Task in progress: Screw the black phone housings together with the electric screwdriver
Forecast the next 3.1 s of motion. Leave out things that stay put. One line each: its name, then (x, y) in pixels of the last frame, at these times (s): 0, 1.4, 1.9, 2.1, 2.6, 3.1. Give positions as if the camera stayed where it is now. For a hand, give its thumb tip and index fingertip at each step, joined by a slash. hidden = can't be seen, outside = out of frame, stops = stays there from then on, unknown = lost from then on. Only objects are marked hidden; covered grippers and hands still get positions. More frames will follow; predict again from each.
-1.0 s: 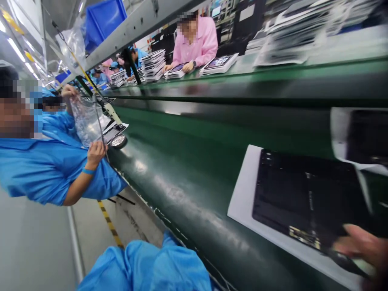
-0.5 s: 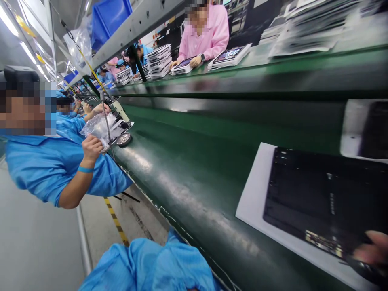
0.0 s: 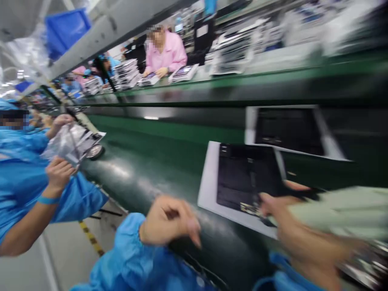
white electric screwdriver: (346, 213) (337, 205) (289, 188) (291, 188) (282, 190) (286, 192)
black housing on white sheet: (250, 179) (215, 174) (186, 115) (179, 119) stops
left hand: (174, 197)/(162, 210) (190, 168)/(181, 173) (171, 112)/(166, 118) (164, 117)/(161, 120) (185, 144)/(185, 141) (174, 139)/(174, 135)
right hand: (258, 188)/(275, 202) (275, 188)/(279, 198) (267, 182)/(267, 172) (271, 182)/(269, 171) (251, 185)/(246, 185) (252, 185)/(248, 191)

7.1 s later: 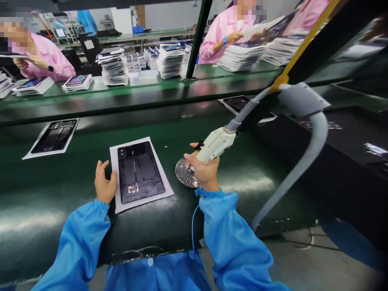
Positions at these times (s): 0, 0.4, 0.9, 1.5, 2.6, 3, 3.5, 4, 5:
white electric screwdriver: (213, 146) (205, 147) (204, 148) (208, 149) (200, 150) (173, 156) (169, 163) (192, 151) (201, 151)
black housing on white sheet: (139, 171) (141, 172) (141, 171) (143, 172) (138, 173) (141, 164) (145, 162) (146, 165) (143, 165)
left hand: (114, 171)/(107, 162) (129, 175)/(129, 171) (139, 190)/(136, 188) (142, 192)/(140, 193) (138, 198)/(140, 196) (151, 189)/(154, 186) (154, 190)/(157, 186) (154, 190)/(155, 185) (153, 190)/(146, 175)
right hand: (185, 154)/(190, 147) (181, 155)/(186, 149) (180, 155)/(184, 150) (178, 157)/(186, 155) (171, 159)/(178, 156) (149, 167)/(153, 163) (147, 171)/(152, 166) (161, 161)/(168, 154) (177, 158)/(183, 152)

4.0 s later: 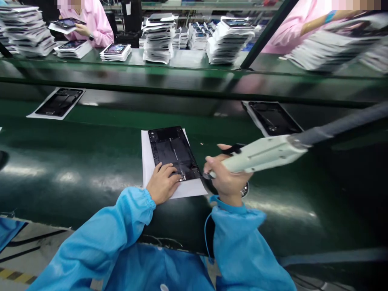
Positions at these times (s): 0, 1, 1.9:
white electric screwdriver: (258, 155) (260, 157) (204, 158)
left hand: (179, 182)/(181, 177) (178, 182)/(173, 165) (181, 186)/(177, 163)
right hand: (207, 157)/(217, 151) (222, 158)/(231, 153) (175, 164)/(180, 158)

